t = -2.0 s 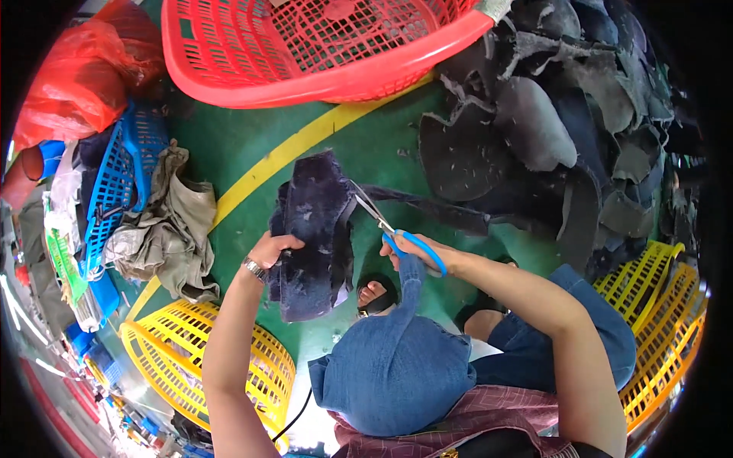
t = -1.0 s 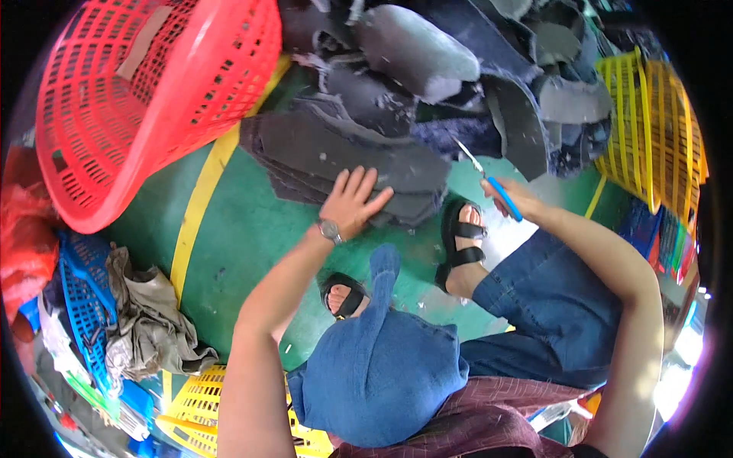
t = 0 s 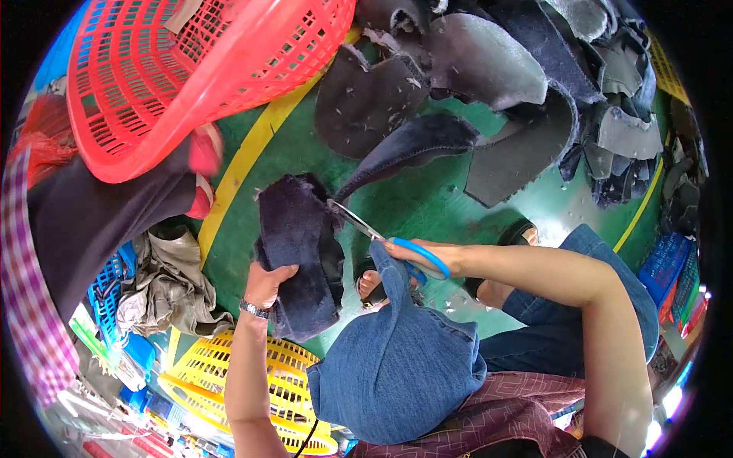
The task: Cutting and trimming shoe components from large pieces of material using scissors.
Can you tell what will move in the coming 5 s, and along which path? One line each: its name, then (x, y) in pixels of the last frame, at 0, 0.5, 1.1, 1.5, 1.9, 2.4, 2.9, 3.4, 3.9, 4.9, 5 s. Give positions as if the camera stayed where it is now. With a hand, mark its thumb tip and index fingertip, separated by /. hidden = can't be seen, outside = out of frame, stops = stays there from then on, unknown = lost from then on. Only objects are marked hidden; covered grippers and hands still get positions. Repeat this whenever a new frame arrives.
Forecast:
blue-handled scissors: (385, 240) (408, 223) (528, 182) (437, 235) (394, 230) (366, 234) (358, 223) (354, 228) (426, 167) (455, 179) (458, 178)
stack of dark fleece pieces: (300, 256) (295, 246) (416, 193) (303, 235) (276, 254) (273, 253) (270, 257) (273, 256) (296, 199) (325, 207) (328, 208)
left hand: (294, 269)/(292, 255) (303, 269)/(290, 248) (436, 170)/(427, 143) (281, 257)/(288, 216) (242, 274)/(253, 247) (234, 269)/(247, 242) (221, 276)/(234, 246) (233, 282)/(240, 268) (330, 221)/(309, 190) (320, 229)/(319, 202) (315, 230)/(323, 201)
right hand: (383, 246)/(390, 277) (402, 232)/(412, 254) (521, 177)/(519, 200) (436, 241)/(438, 259) (396, 224)/(401, 259) (365, 221)/(363, 265) (358, 218)/(364, 255) (353, 225)/(358, 252) (422, 192)/(437, 176) (457, 194)/(471, 180) (459, 194)/(472, 180)

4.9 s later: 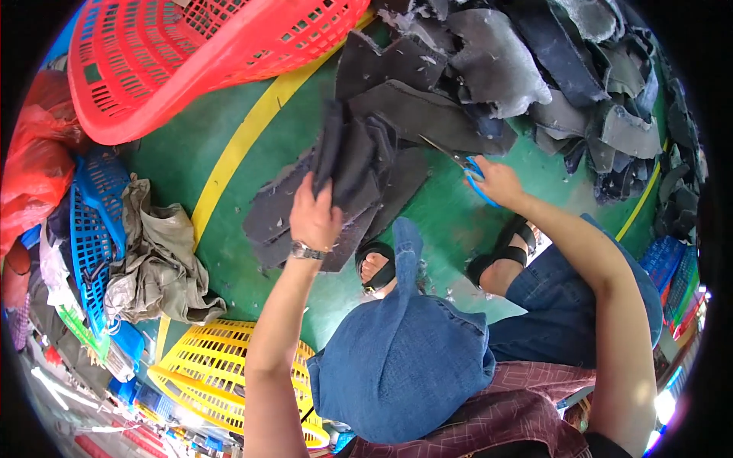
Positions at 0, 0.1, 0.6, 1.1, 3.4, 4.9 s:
blue-handled scissors: (466, 164) (470, 163) (471, 167) (471, 167) (441, 196) (356, 246)
stack of dark fleece pieces: (334, 183) (337, 185) (338, 184) (345, 175) (158, 39) hidden
stack of dark fleece pieces: hidden hidden hidden hidden (375, 154) (304, 268)
left hand: (330, 204)/(331, 176) (325, 205)/(335, 175) (322, 196)/(328, 164) (372, 206)/(363, 196) (382, 189)/(400, 168) (297, 281)/(301, 277)
right hand: (468, 178)/(481, 166) (469, 178)/(483, 166) (471, 180)/(484, 168) (469, 179)/(480, 167) (456, 208)/(461, 194) (356, 252)/(373, 270)

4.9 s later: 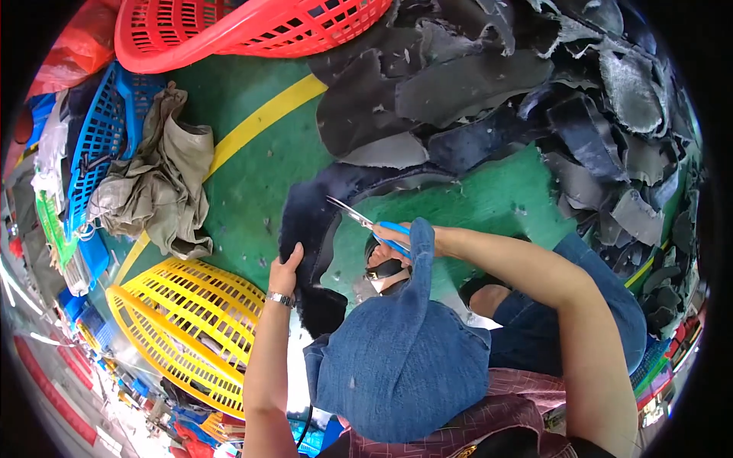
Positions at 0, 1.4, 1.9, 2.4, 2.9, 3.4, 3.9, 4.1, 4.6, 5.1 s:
blue-handled scissors: (376, 227) (464, 238) (442, 229) (421, 220) (473, 245) (514, 216) (462, 231) (417, 223) (448, 238) (408, 193)
stack of dark fleece pieces: (309, 235) (349, 208) (340, 227) (328, 218) (439, 167) (441, 164) (334, 177) (309, 199) (306, 195) (310, 192)
left hand: (299, 245)/(302, 243) (337, 219)/(340, 202) (327, 237)/(328, 220) (317, 234)/(321, 217) (434, 165)/(439, 141) (454, 155)/(460, 133) (323, 187)/(328, 159) (294, 202)/(302, 194) (290, 221)/(294, 205) (308, 227)/(307, 210)
right hand: (375, 231)/(383, 256) (461, 243)/(472, 258) (441, 238)/(453, 247) (422, 232)/(431, 244) (472, 256)/(483, 256) (510, 220)/(507, 237) (459, 237)/(459, 253) (418, 232)/(423, 247) (444, 248)/(453, 258) (401, 196)/(416, 231)

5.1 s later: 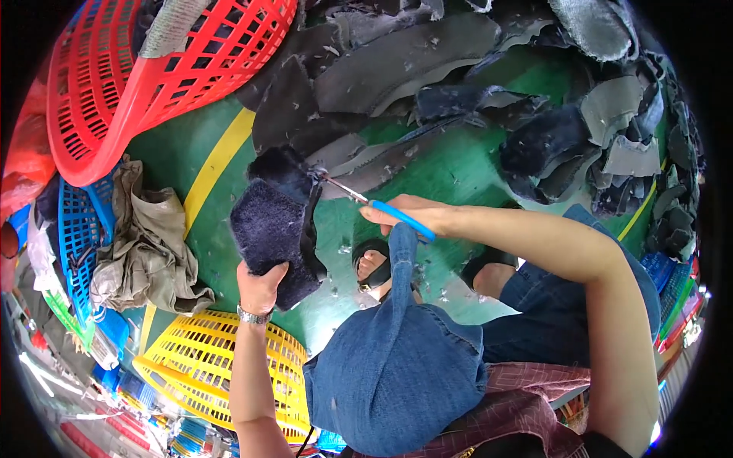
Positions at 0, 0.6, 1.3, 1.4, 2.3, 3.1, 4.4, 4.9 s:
blue-handled scissors: (372, 204) (465, 207) (442, 212) (423, 209) (546, 197) (447, 225) (363, 217) (384, 187)
stack of dark fleece pieces: (277, 229) (397, 116) (303, 218) (305, 223) (436, 103) (268, 250) (252, 243) (112, 257)
left hand: (285, 264)/(280, 247) (392, 167)/(407, 135) (283, 246)/(286, 234) (286, 254)/(288, 239) (447, 132)/(475, 109) (248, 250)/(256, 242) (245, 256)/(248, 246) (115, 308)/(109, 273)
right hand: (364, 212)/(393, 238) (456, 211)/(465, 236) (440, 221)/(441, 240) (423, 215)/(423, 237) (540, 200)/(541, 222) (451, 250)/(461, 227) (359, 206)/(372, 256) (368, 197)/(376, 227)

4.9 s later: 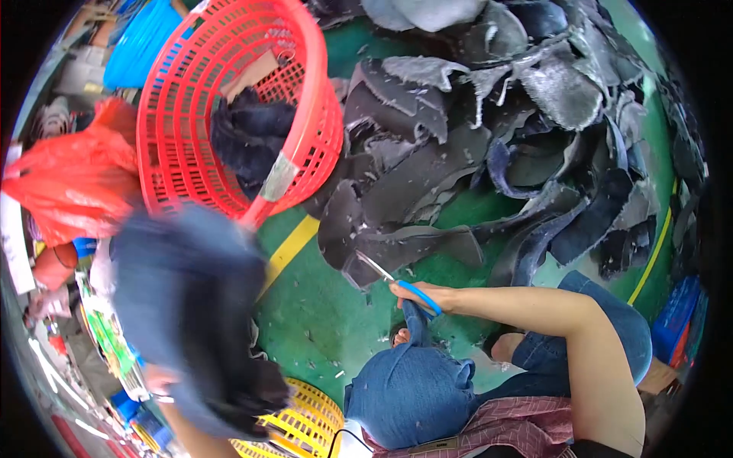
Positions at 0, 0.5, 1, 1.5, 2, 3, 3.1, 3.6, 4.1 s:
blue-handled scissors: (397, 283) (485, 277) (459, 298) (416, 289) (425, 278) (477, 299) (453, 306) (410, 286) (508, 288)
stack of dark fleece pieces: (200, 315) (228, 133) stops
stack of dark fleece pieces: hidden (422, 233) (369, 260) (345, 280) (364, 270) (370, 271) (349, 296) (340, 316) (435, 199)
left hand: (190, 351)/(186, 327) (345, 247)/(354, 224) (359, 276)/(360, 273) (339, 297)/(338, 298) (351, 294)/(345, 289) (370, 273)/(370, 262) (347, 293)/(347, 283) (336, 317)/(331, 304) (444, 229)/(454, 202)
right hand: (385, 290)/(394, 312) (475, 285)/(478, 294) (458, 303)/(456, 315) (414, 286)/(422, 313) (423, 279)/(426, 306) (479, 304)/(471, 318) (455, 308)/(451, 327) (408, 289)/(417, 311) (506, 288)/(499, 311)

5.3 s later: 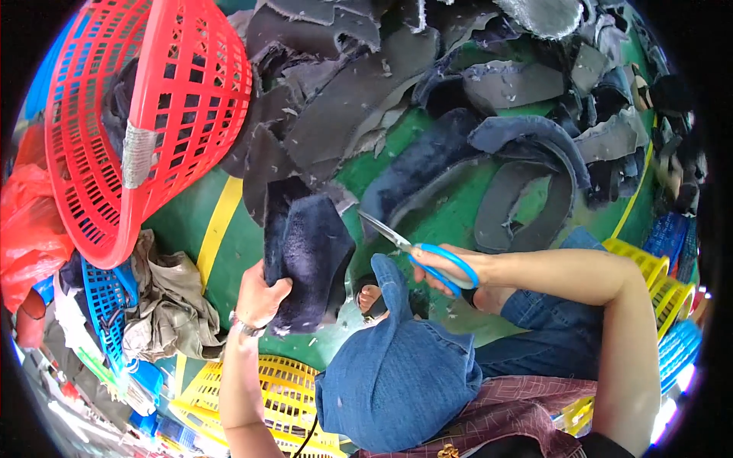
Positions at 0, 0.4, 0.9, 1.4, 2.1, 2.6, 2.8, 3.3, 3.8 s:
blue-handled scissors: (415, 248) (505, 233) (455, 264) (400, 257) (382, 231) (403, 243) (449, 278) (538, 154) hidden
stack of dark fleece pieces: (307, 256) (435, 184) (299, 215) (289, 253) (302, 240) (18, 287) (116, 79) stops
long dark fleece strip: hidden hidden (439, 136) (423, 170) (415, 160) (443, 155) (443, 155) (472, 170) (417, 156)
left hand: (289, 280)/(291, 261) (435, 170)/(422, 154) (278, 238)/(292, 213) (263, 284)/(273, 256) (275, 279)/(277, 261) (24, 289)/(30, 253) unknown
right hand: (415, 251)/(427, 283) (499, 234)/(500, 265) (455, 273)/(462, 282) (396, 262)/(408, 283) (379, 234)/(387, 263) (405, 246)/(415, 270) (449, 293)/(458, 288) (551, 175)/(550, 148) unknown

